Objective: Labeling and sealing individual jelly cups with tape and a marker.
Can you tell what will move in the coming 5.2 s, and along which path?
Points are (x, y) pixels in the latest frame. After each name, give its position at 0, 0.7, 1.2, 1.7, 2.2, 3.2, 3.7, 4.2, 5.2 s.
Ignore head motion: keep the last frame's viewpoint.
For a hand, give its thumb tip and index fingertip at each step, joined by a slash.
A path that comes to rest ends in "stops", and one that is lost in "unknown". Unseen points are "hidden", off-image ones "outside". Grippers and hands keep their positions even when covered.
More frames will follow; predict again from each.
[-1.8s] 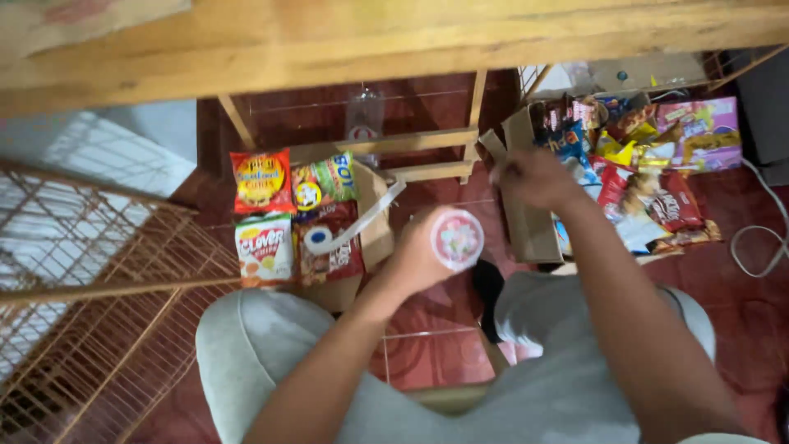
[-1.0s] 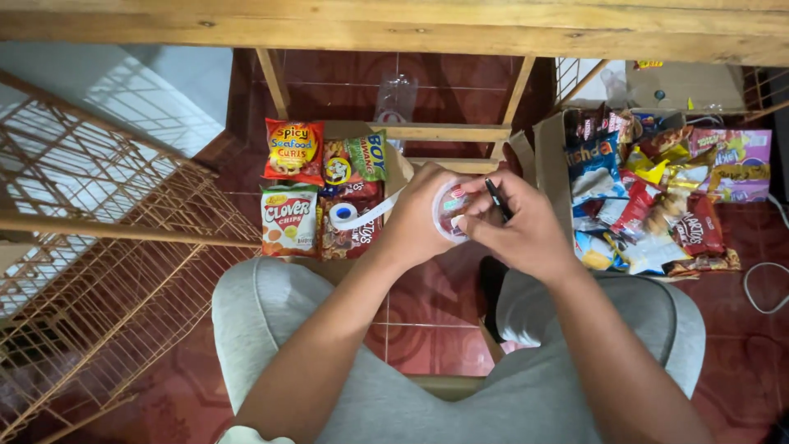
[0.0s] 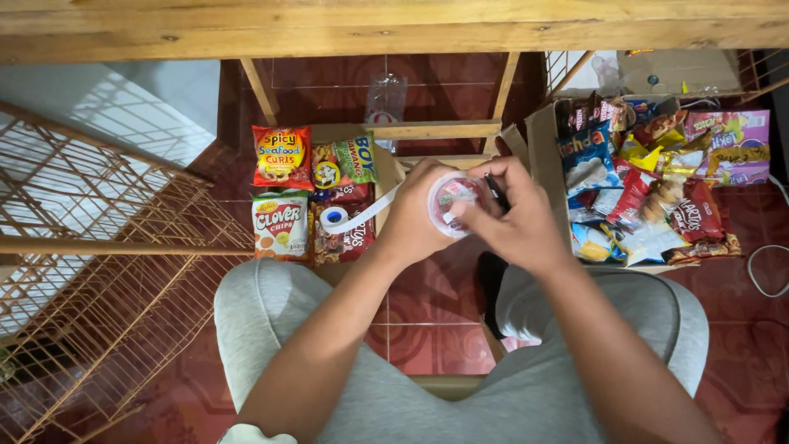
red jelly cup: (455, 205) (459, 206) (447, 223) (443, 232) (444, 231) (427, 192) (427, 65) outside outside
black marker pen: (497, 192) (581, 186) (516, 245) (523, 270) (522, 277) (503, 201) (495, 123) outside (365, 204)
left hand: (475, 219)/(463, 181) (480, 230)/(456, 164) (469, 279)/(456, 176) (455, 265)/(457, 191) (460, 270)/(458, 192) (457, 225)/(407, 164) (452, 130)/(365, 59) outside (310, 209)/(318, 194)
right hand: (456, 204)/(471, 175) (557, 152)/(545, 140) (464, 227)/(487, 221) (452, 238)/(483, 254) (447, 241)/(473, 253) (471, 224)/(463, 191) (432, 119)/(454, 46) outside (369, 222)/(363, 209)

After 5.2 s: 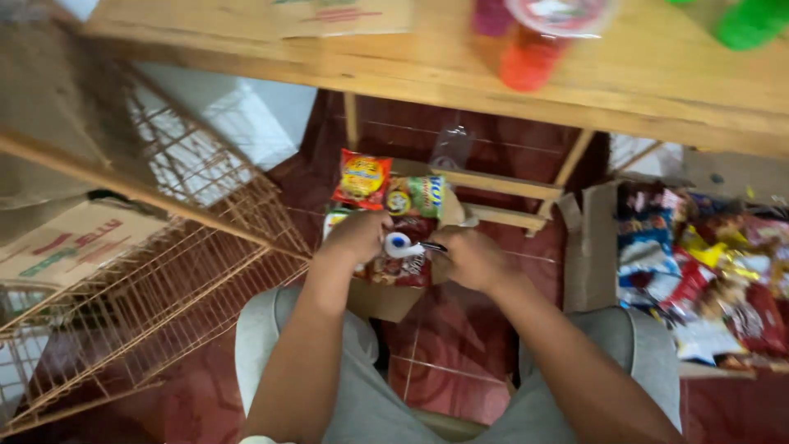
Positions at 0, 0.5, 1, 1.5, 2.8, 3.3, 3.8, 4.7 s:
black marker pen: (434, 247) (404, 239) (469, 242) (528, 263) (570, 253) (590, 251) (583, 249) (556, 249)
white tape roll with blue core: (397, 244) (414, 252) (433, 261) (483, 270) (517, 249) (530, 242) (549, 223) (546, 229)
left hand: (379, 238)/(388, 226) (372, 268)/(388, 256) (429, 284)/(432, 252) (482, 291)/(490, 260) (518, 260)/(525, 236) (526, 253)/(539, 203) (534, 234)/(540, 217) (522, 237)/(525, 223)
right hand: (435, 264)/(431, 250) (407, 256)/(408, 233) (449, 272)/(445, 265) (495, 293)/(494, 277) (532, 262)/(524, 259) (536, 266)/(531, 257) (534, 248)/(543, 231) (530, 245)/(542, 232)

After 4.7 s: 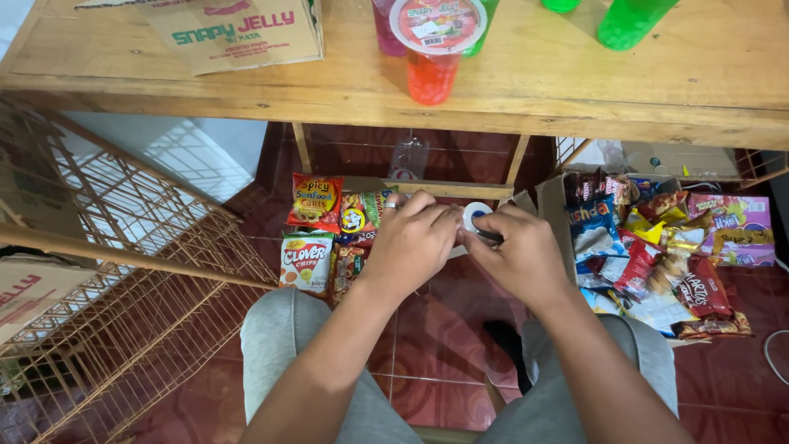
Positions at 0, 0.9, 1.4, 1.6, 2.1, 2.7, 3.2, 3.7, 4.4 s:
black marker pen: (489, 236) (489, 236) (489, 236) (490, 236) (502, 228) (498, 230) (500, 227) (476, 214) (425, 190)
white tape roll with blue core: (477, 218) (477, 218) (477, 218) (476, 216) (474, 213) (470, 215) (467, 215) (439, 215) (386, 228)
left hand: (456, 229)/(456, 215) (455, 229)/(457, 211) (453, 225)/(457, 211) (455, 226)/(457, 210) (449, 219)/(458, 192) (448, 218)/(455, 192) (445, 221)/(454, 213) (406, 220)/(400, 215) (370, 263)/(366, 225)
right hand: (466, 236)/(475, 222) (465, 236)/(475, 224) (462, 235)/(473, 221) (465, 234)/(475, 221) (463, 232)/(477, 218) (457, 237)/(472, 221) (456, 237)/(469, 226) (441, 230)/(447, 222) (420, 222)/(402, 217)

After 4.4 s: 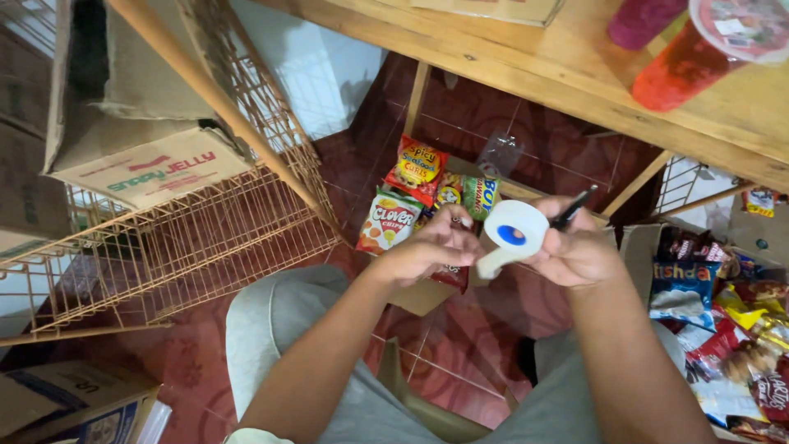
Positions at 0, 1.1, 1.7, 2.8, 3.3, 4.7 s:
black marker pen: (573, 207) hidden (530, 227) (628, 257) hidden (576, 287)
white tape roll with blue core: (514, 231) (433, 254) hidden hidden hidden (438, 251)
green jelly cup: outside outside outside outside outside (534, 265)
small white tape label: hidden hidden (490, 223) (611, 208) hidden (526, 278)
left hand: (467, 257)/(470, 220) (412, 245)/(405, 228) (463, 249)/(483, 223) (535, 262)/(556, 226) outside (543, 287)/(554, 247)
right hand: (556, 237)/(534, 226) (444, 270)/(447, 246) (497, 238)/(492, 223) (617, 267)/(616, 207) outside (537, 281)/(541, 273)

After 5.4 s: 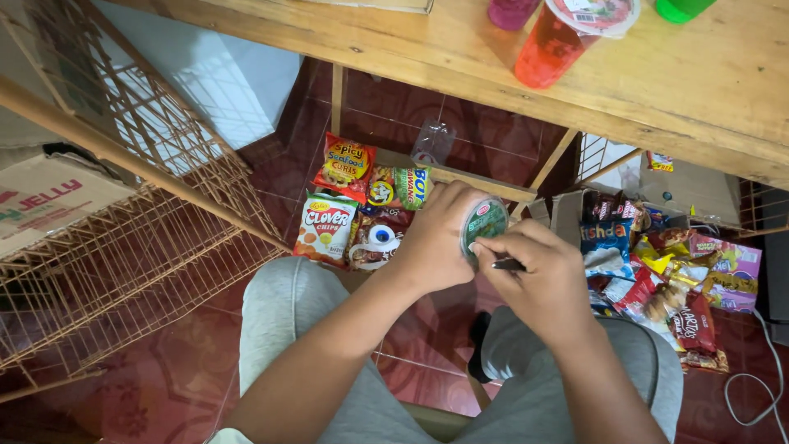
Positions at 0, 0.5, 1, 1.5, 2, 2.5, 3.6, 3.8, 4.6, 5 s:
black marker pen: (508, 264) (542, 242) (526, 242) (527, 235) (576, 231) (614, 274) (586, 319) (587, 316) (557, 262) (605, 245)
green jelly cup: (486, 229) (485, 242) (489, 233) (490, 233) (502, 240) (504, 246) (503, 264) (503, 263) (488, 217) (580, 191)
small white tape label: (476, 254) (474, 254) (481, 249) (482, 249) (495, 249) (495, 252) (491, 265) (491, 264) (481, 224) (592, 198)
left hand: (483, 246)/(493, 204) (497, 265)/(501, 220) (494, 258)/(497, 209) (493, 256)/(499, 209) (507, 274)/(511, 199) (517, 291)/(521, 209) (511, 307)/(528, 232) (510, 306)/(525, 230) (511, 262)/(480, 186) (575, 255)/(534, 164)
right hand: (478, 254)/(486, 242) (497, 237)/(510, 228) (484, 239)/(503, 222) (481, 238)/(505, 226) (545, 210)/(527, 216) (541, 260)/(552, 254) (505, 273)/(539, 287) (506, 275)/(535, 290) (505, 266)/(499, 227) (549, 224)/(570, 189)

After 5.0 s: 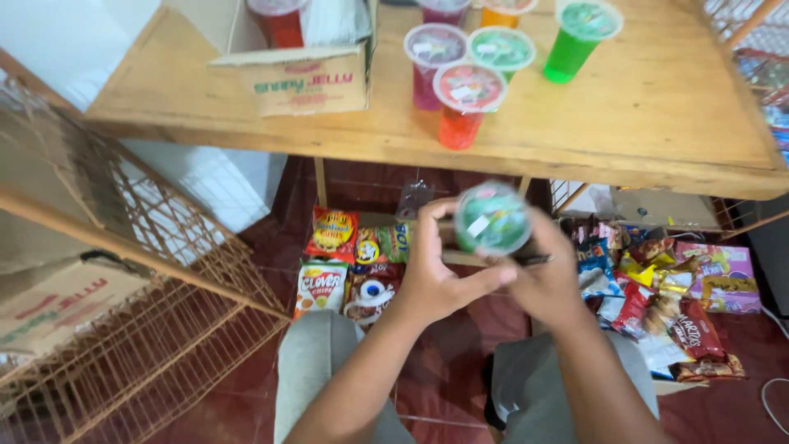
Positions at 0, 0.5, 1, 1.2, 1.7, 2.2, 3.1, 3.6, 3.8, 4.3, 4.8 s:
black marker pen: (533, 260) (567, 161) (547, 155) (540, 150) (647, 60) (656, 89) (435, 234) (415, 250) (413, 249) (403, 240) (391, 243)
white tape roll with blue core: (372, 290) (372, 290) (372, 290) (372, 290) (372, 290) (372, 290) (372, 290) (372, 290) (373, 282) (350, 274) (355, 275)
green jelly cup: (492, 221) (533, 123) (525, 120) (520, 112) (508, 113) stops
green jelly cup: (578, 39) (578, 39) (578, 39) (578, 39) (578, 39) (591, 76) (404, 253) (388, 264) (387, 265) (374, 238) (365, 243)
small white tape label: (477, 226) (528, 111) (528, 105) (521, 103) (510, 88) (510, 88) (510, 88) hidden hidden hidden hidden
left hand: (507, 273)/(459, 205) (518, 210)/(506, 143) (508, 209)/(499, 138) (510, 212)/(499, 138) (570, 165)/(564, 94) (618, 147)/(574, 88) (390, 276)/(385, 238) (383, 298)/(370, 269) (384, 299)/(370, 273) (361, 291)/(351, 269) (368, 291)/(360, 265)
right hand: (486, 251)/(494, 220) (513, 154)/(542, 126) (512, 151)/(542, 121) (505, 149)/(537, 117) (616, 56)/(627, 44) (613, 88)/(611, 83) (417, 250)/(417, 249) (400, 261)/(403, 260) (398, 262)/(402, 259) (385, 242)/(389, 239) (380, 249)/(384, 237)

